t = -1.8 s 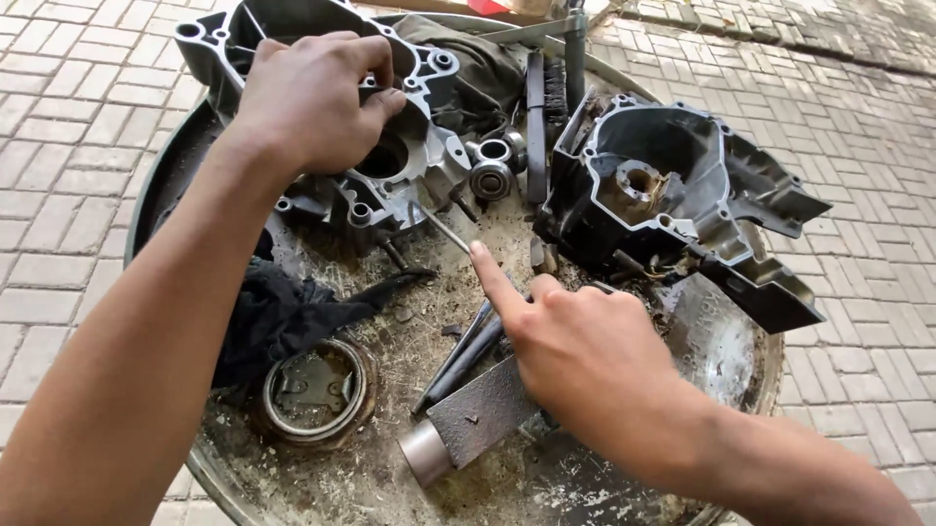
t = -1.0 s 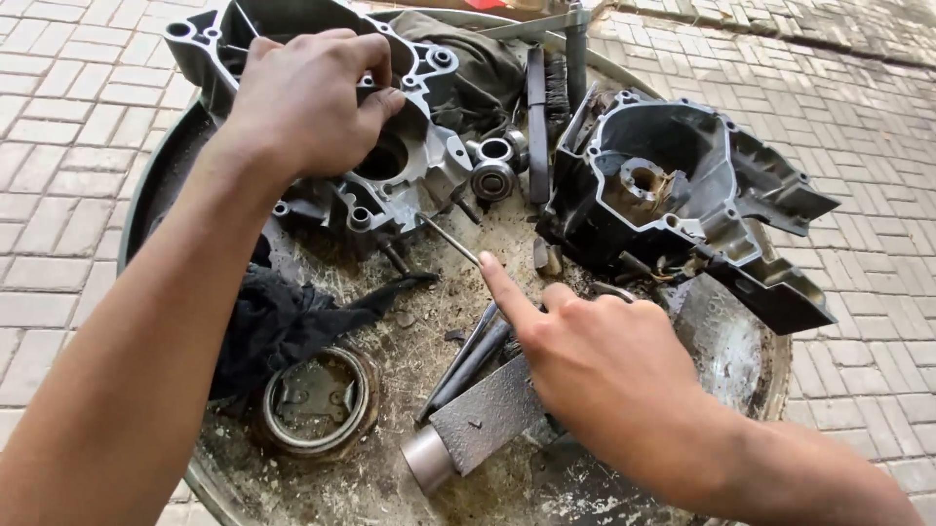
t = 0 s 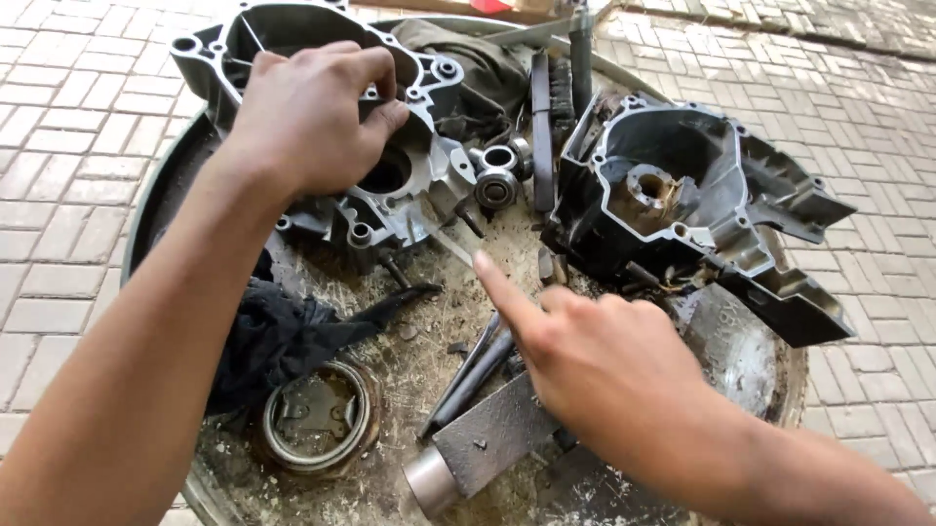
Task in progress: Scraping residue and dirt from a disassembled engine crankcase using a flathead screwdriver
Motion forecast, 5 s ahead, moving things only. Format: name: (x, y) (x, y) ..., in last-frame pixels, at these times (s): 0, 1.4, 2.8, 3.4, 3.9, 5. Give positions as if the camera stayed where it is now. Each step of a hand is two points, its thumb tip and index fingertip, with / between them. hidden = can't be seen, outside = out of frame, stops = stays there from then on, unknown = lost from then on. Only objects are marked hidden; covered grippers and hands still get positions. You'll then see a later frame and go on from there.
flathead screwdriver with black handle: (474, 262) (467, 250) (463, 248) (529, 250) (516, 231) hidden
left hand: (412, 115)/(398, 102) (410, 97)/(397, 88) (407, 99)/(391, 84) (506, 191)/(534, 229) (486, 99)/(513, 129) (457, 15)/(455, 59)
right hand: (538, 332)/(481, 252) (535, 313)/(479, 241) (518, 305)/(480, 237) (522, 273)/(521, 222) (522, 263)/(526, 216) (554, 261)/(577, 242)

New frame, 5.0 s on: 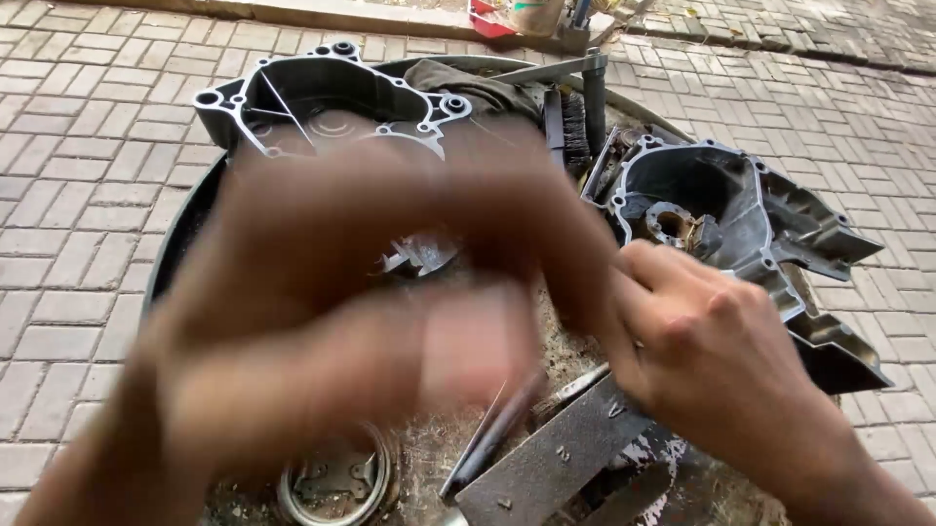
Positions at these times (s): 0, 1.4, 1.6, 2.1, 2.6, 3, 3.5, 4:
flathead screwdriver with black handle: hidden (494, 303) (510, 325) (496, 350) (533, 332) (500, 321) stops
left hand: (497, 136)/(486, 155) (466, 178)/(421, 77) (466, 177)/(420, 79) (469, 177)/(423, 78) (461, 178)/(420, 80) (464, 174)/(423, 84) (471, 174)/(423, 80) (476, 183)/(432, 86)
right hand: (579, 327)/(601, 305) (564, 364)/(500, 301) (590, 374)/(517, 319) (539, 391)/(504, 337) (623, 392)/(552, 319) (581, 392)/(508, 316) (553, 393)/(502, 326) (556, 391)/(507, 321)

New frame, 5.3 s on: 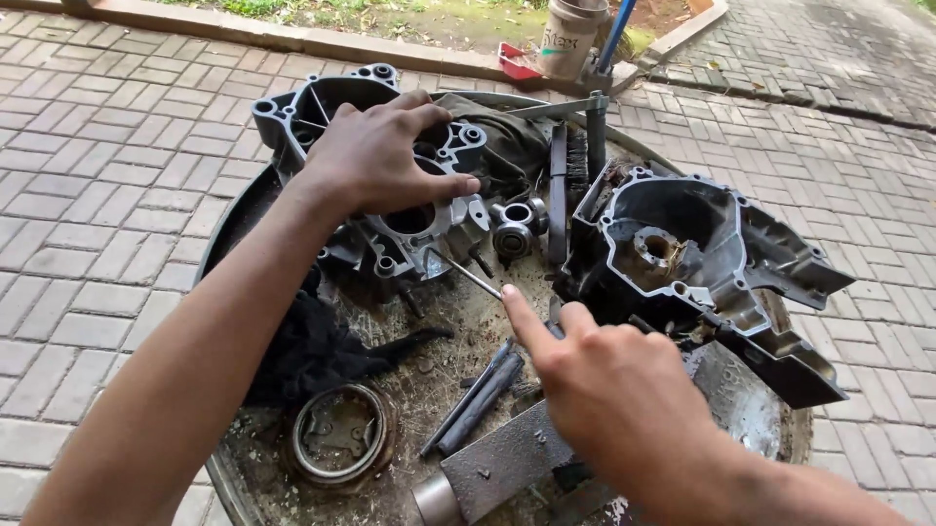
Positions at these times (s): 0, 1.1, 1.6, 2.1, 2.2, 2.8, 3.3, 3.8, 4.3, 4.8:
flathead screwdriver with black handle: (503, 297) (503, 294) (514, 288) (507, 299) (503, 295) (507, 315) (513, 308) (495, 304) (487, 307) (484, 303)
right hand: (579, 349)/(513, 284) (588, 350)/(512, 282) (591, 347)/(522, 273) (581, 345)/(517, 281) (548, 328)/(513, 271) (550, 340)/(508, 293) (579, 338)/(534, 312) (576, 353)/(504, 295) (550, 358)/(495, 298) (549, 353)/(493, 293)

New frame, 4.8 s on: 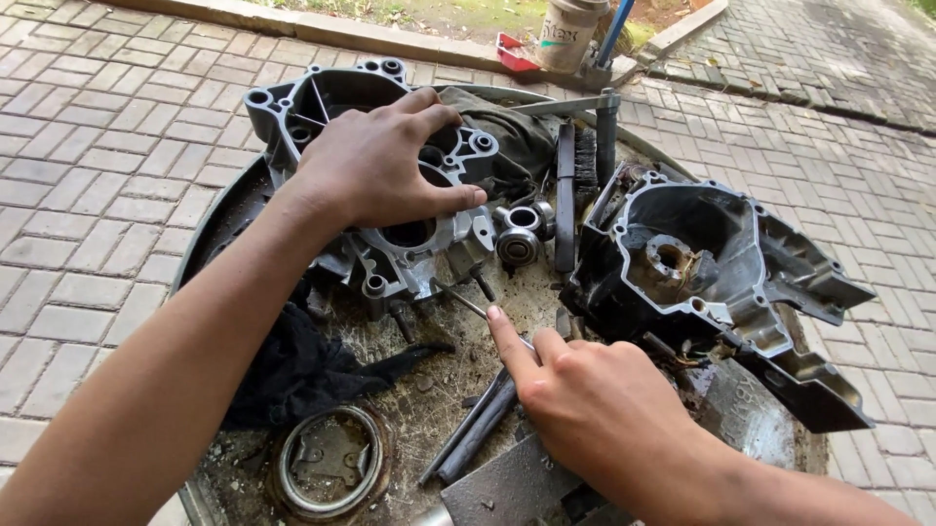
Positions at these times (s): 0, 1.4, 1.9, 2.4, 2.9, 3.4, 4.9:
flathead screwdriver with black handle: (487, 316) (487, 320) (478, 311) (471, 314) (466, 313) (468, 309) (470, 321)
right hand: (556, 371)/(496, 305) (562, 380)/(495, 306) (559, 372)/(489, 298) (530, 367)/(479, 301) (542, 370)/(473, 300) (537, 369)/(478, 296) (543, 375)/(479, 306)

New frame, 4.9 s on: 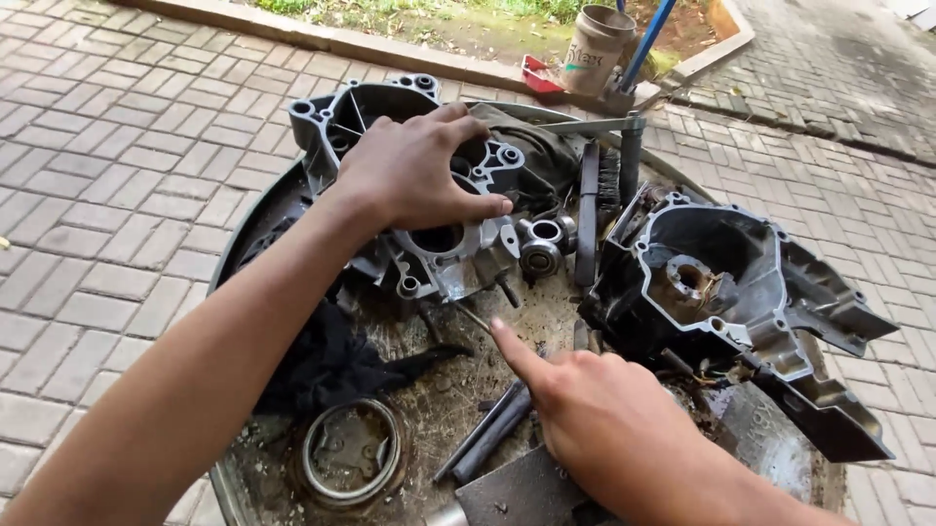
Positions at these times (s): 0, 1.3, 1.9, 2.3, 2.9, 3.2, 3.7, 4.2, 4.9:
flathead screwdriver with black handle: (490, 329) (485, 303) (490, 316) (485, 300) (480, 289) (480, 297) (482, 302) (477, 296) (498, 303)
right hand: (560, 387)/(500, 315) (554, 372)/(497, 291) (572, 377)/(502, 299) (562, 359)/(503, 292) (565, 356)/(495, 277) (563, 365)/(495, 285) (560, 362)/(498, 290) (560, 360)/(490, 282) (550, 343)/(492, 272)

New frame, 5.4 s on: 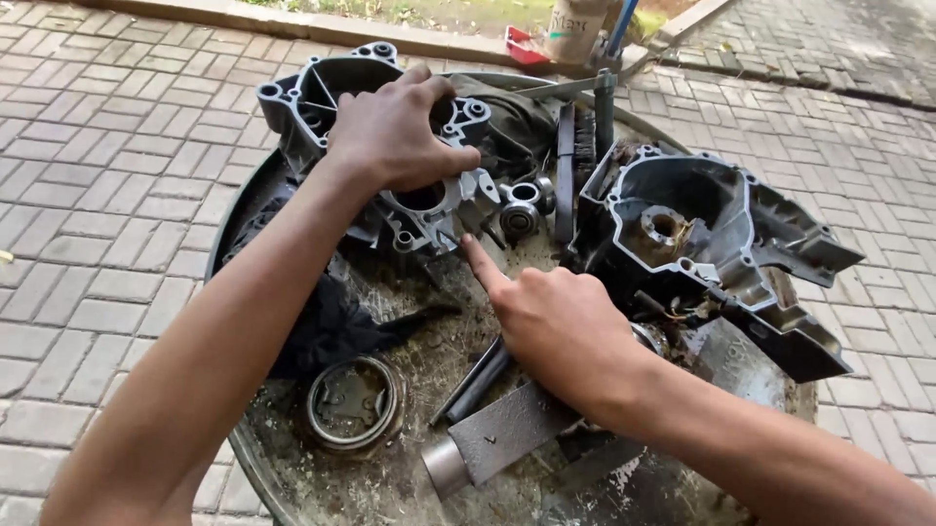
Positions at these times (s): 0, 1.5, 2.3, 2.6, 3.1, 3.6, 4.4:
flathead screwdriver with black handle: (461, 247) (474, 246) (535, 299) (519, 277) (518, 281) (510, 290) (499, 273)
right hand: (539, 287)/(474, 231) (502, 280)/(481, 236) (547, 359)/(543, 286) (548, 324)/(524, 256) (605, 342)/(525, 273) (558, 356)/(513, 293) (550, 330)/(503, 275)

